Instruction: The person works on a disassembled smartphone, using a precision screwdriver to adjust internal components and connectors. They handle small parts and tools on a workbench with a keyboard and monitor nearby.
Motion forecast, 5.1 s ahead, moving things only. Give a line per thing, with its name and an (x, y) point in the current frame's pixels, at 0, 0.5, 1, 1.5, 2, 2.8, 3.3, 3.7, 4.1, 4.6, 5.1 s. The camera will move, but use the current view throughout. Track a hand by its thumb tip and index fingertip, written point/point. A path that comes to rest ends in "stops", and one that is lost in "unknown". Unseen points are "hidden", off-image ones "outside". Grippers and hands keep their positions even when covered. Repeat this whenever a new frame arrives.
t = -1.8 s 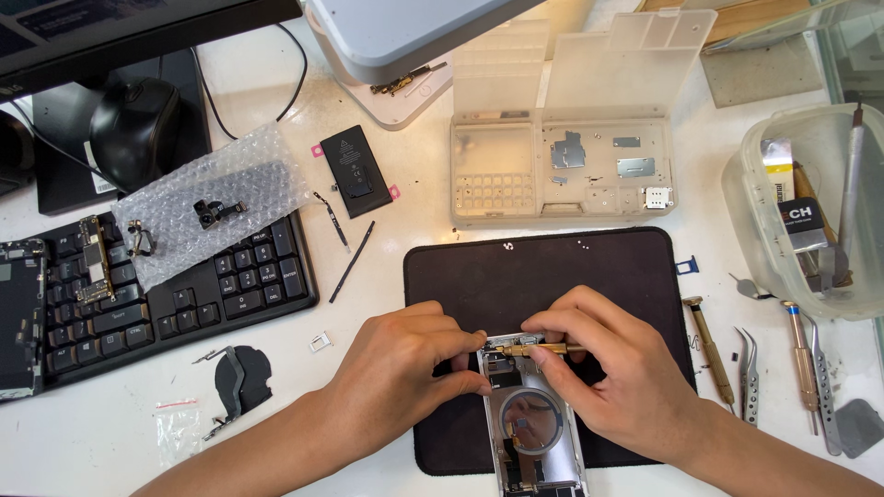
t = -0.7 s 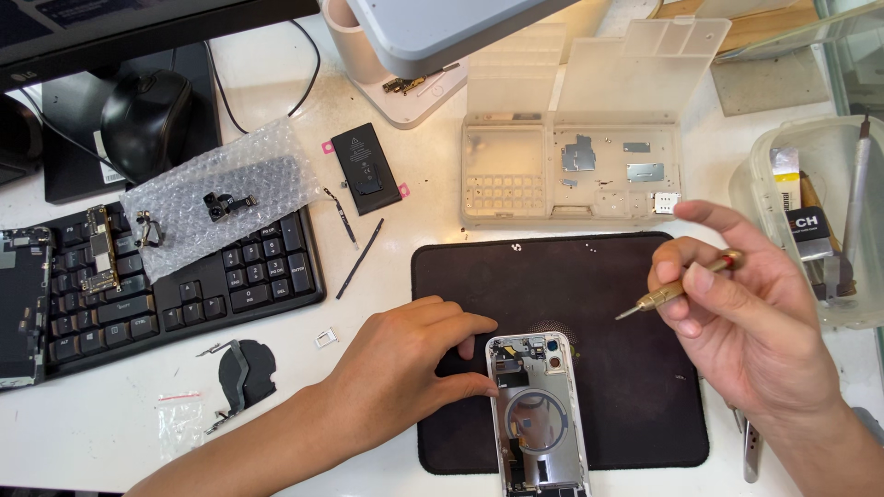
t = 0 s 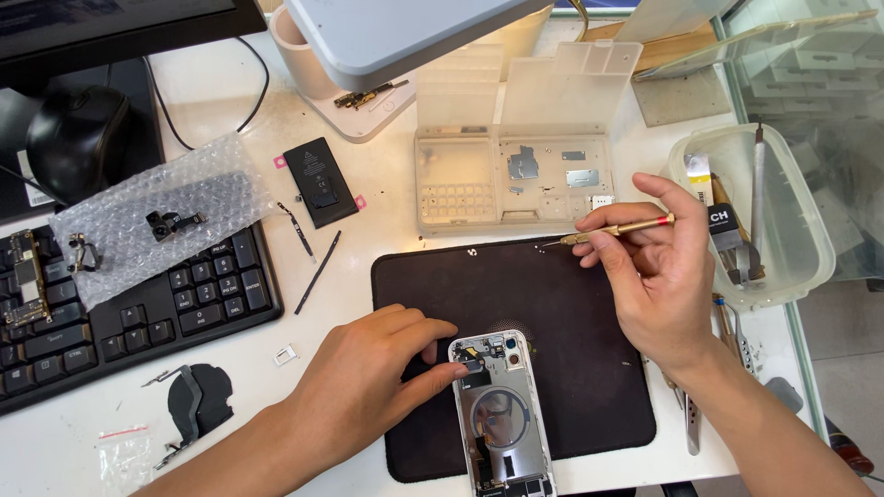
gold precision screwdriver with red ring: (610, 231) (609, 234) (602, 244) (572, 282) (568, 285) (534, 319) (483, 327) (480, 331) (477, 329) (471, 336) (465, 343)
left hand: (457, 376)/(448, 342) (457, 377)/(447, 346) (455, 375)/(448, 344) (453, 389)/(449, 350) (452, 389)/(448, 350) (450, 395)/(448, 350) (450, 398)/(440, 355) (449, 400)/(440, 357) (448, 398)/(433, 362) stops
right hand: (600, 236)/(638, 177) (600, 238)/(635, 181) (595, 247)/(637, 183) (554, 287)/(589, 225) (548, 289)/(581, 230) (512, 327)/(545, 273) (463, 341)/(481, 285) (457, 347)/(472, 295) (453, 357)/(442, 322) (445, 373)/(415, 339) (440, 369)/(411, 344)

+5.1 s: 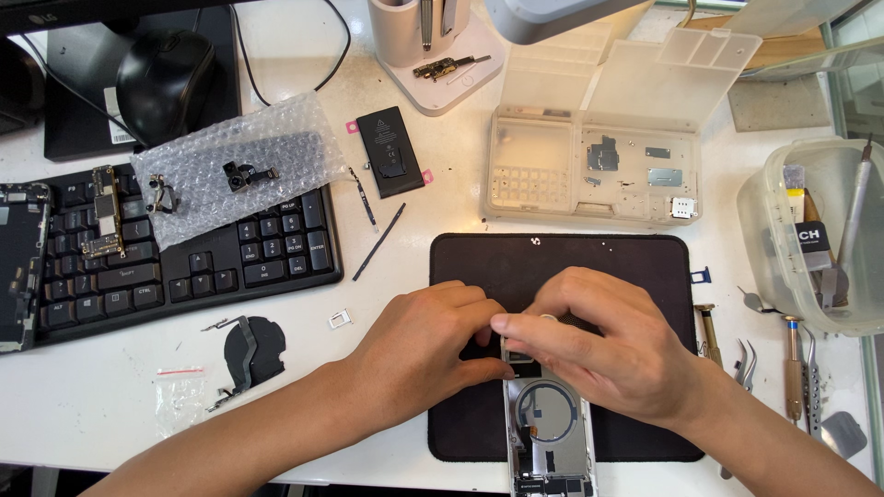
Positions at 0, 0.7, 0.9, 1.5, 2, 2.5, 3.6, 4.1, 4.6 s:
gold precision screwdriver with red ring: (539, 323) (548, 329) (546, 326) (744, 235) (694, 233) (692, 241) (667, 251) stops
right hand: (504, 347)/(487, 316) (519, 344)/(499, 312) (523, 351)/(508, 320) (711, 242)/(805, 186) (678, 240)/(736, 195) (679, 244)/(739, 185) (655, 251)/(690, 191) stops

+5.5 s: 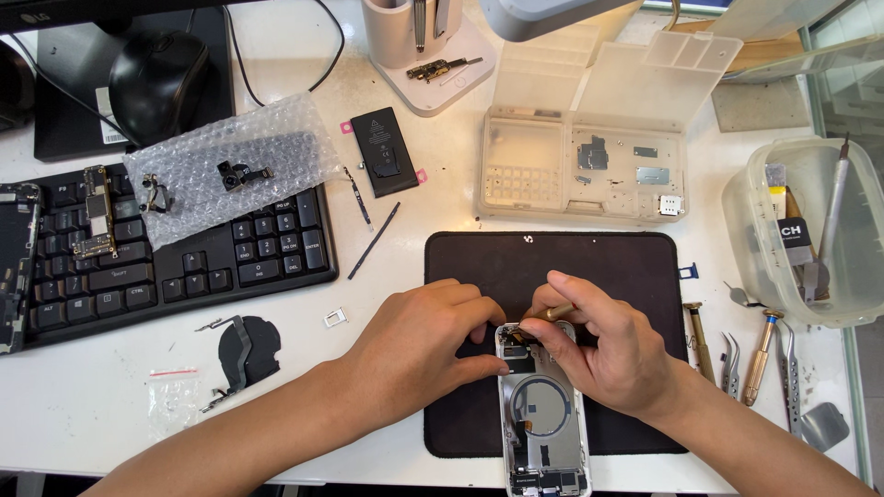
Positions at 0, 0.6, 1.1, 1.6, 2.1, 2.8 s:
gold precision screwdriver with red ring: (548, 316) (530, 339) (533, 342) (525, 339) (524, 343) hidden
right hand: (532, 326)/(557, 276) (528, 345)/(529, 313) (536, 355)/(517, 334) (515, 342)/(507, 311) (521, 342)/(511, 316) (529, 349)/(519, 320)

